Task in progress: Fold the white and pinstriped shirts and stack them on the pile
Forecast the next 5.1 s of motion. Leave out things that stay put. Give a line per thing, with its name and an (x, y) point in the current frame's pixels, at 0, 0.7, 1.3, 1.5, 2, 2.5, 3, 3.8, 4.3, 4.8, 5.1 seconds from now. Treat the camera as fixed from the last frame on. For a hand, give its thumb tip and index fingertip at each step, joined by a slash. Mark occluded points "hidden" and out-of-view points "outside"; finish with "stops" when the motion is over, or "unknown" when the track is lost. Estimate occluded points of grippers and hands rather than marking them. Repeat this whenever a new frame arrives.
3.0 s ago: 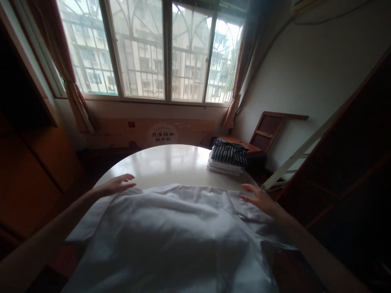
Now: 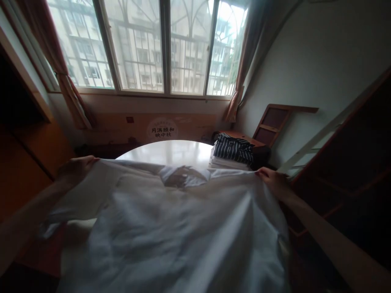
white long-sleeved shirt: (177, 228) (181, 216) (179, 201) (180, 206) (181, 206) (180, 208) (179, 210) (176, 217) (173, 216) (171, 218) (175, 217)
left hand: (104, 158)/(99, 162) (166, 178)/(168, 176) (162, 158)/(161, 158) (174, 172)/(172, 165) (177, 170)/(174, 164) (177, 170)/(175, 164) (175, 169)/(171, 163) (149, 173)/(144, 167) (132, 176)/(129, 170) (132, 176)/(137, 172) (143, 168)/(141, 169)
right hand: (255, 172)/(254, 176) (213, 171)/(212, 174) (202, 160)/(203, 155) (189, 173)/(191, 165) (188, 171)/(190, 165) (188, 171)/(190, 165) (188, 171)/(190, 165) (207, 176)/(213, 170) stops

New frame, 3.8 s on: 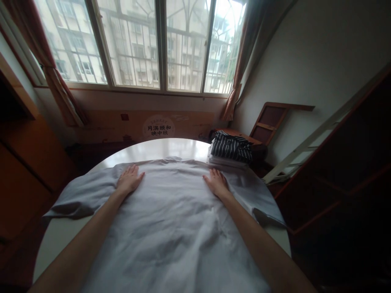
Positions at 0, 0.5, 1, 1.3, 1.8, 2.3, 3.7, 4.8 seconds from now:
left hand: (143, 173)/(137, 167) (124, 177)/(121, 170) (123, 177)/(129, 173) (136, 169)/(134, 169) (140, 169)/(138, 164) (146, 172)/(149, 167) (172, 169)/(168, 163) (155, 175)/(152, 168)

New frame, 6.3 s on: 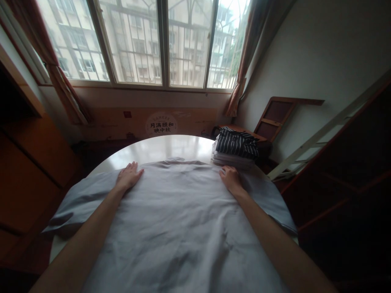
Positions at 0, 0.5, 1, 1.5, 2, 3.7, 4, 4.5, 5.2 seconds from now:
white long-sleeved shirt: (176, 221) (175, 221) (174, 220) (174, 219) (173, 221) hidden hidden (186, 221) (183, 220)
right hand: (220, 171)/(220, 169) (222, 172)/(219, 170) (218, 180)/(217, 171) (223, 177)/(219, 172) (222, 177)/(218, 173) (223, 177)/(219, 174) (223, 177)/(219, 174) (224, 176)/(220, 174) (208, 187)/(206, 170)

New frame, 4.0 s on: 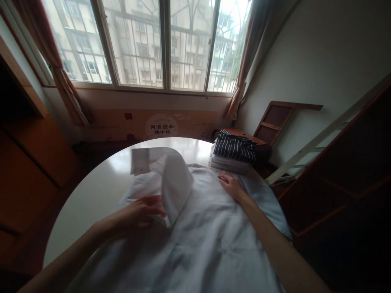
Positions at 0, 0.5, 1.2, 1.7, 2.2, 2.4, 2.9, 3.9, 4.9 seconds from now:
right hand: (220, 180)/(216, 177) (221, 180)/(217, 177) (205, 190)/(203, 173) (204, 188)/(202, 181) (205, 187)/(201, 183) (206, 186)/(203, 185) (209, 188)/(204, 183) (208, 185)/(205, 184) (219, 177)/(215, 174)

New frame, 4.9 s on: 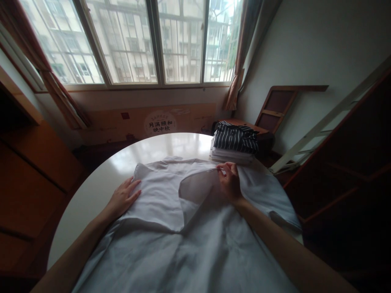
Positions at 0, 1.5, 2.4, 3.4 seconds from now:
left hand: (140, 191)/(140, 182) (140, 168)/(142, 160) (138, 164)/(138, 159) (121, 211)/(125, 194)
right hand: (221, 171)/(216, 168) (212, 176)/(209, 176) (262, 191)/(259, 190) (276, 221)/(275, 220)

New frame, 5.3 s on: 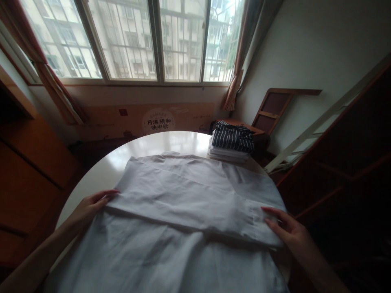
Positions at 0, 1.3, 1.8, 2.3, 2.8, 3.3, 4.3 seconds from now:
left hand: (112, 197)/(116, 194) (111, 188)/(112, 186) (136, 165)/(132, 169) (140, 158)/(136, 163) (140, 159)/(136, 163) unknown
right hand: (267, 218)/(264, 209) (264, 232)/(259, 224) (264, 231)/(259, 225) (264, 232)/(260, 227) (272, 242)/(267, 239) (275, 248)/(270, 246) (271, 239)/(269, 239)

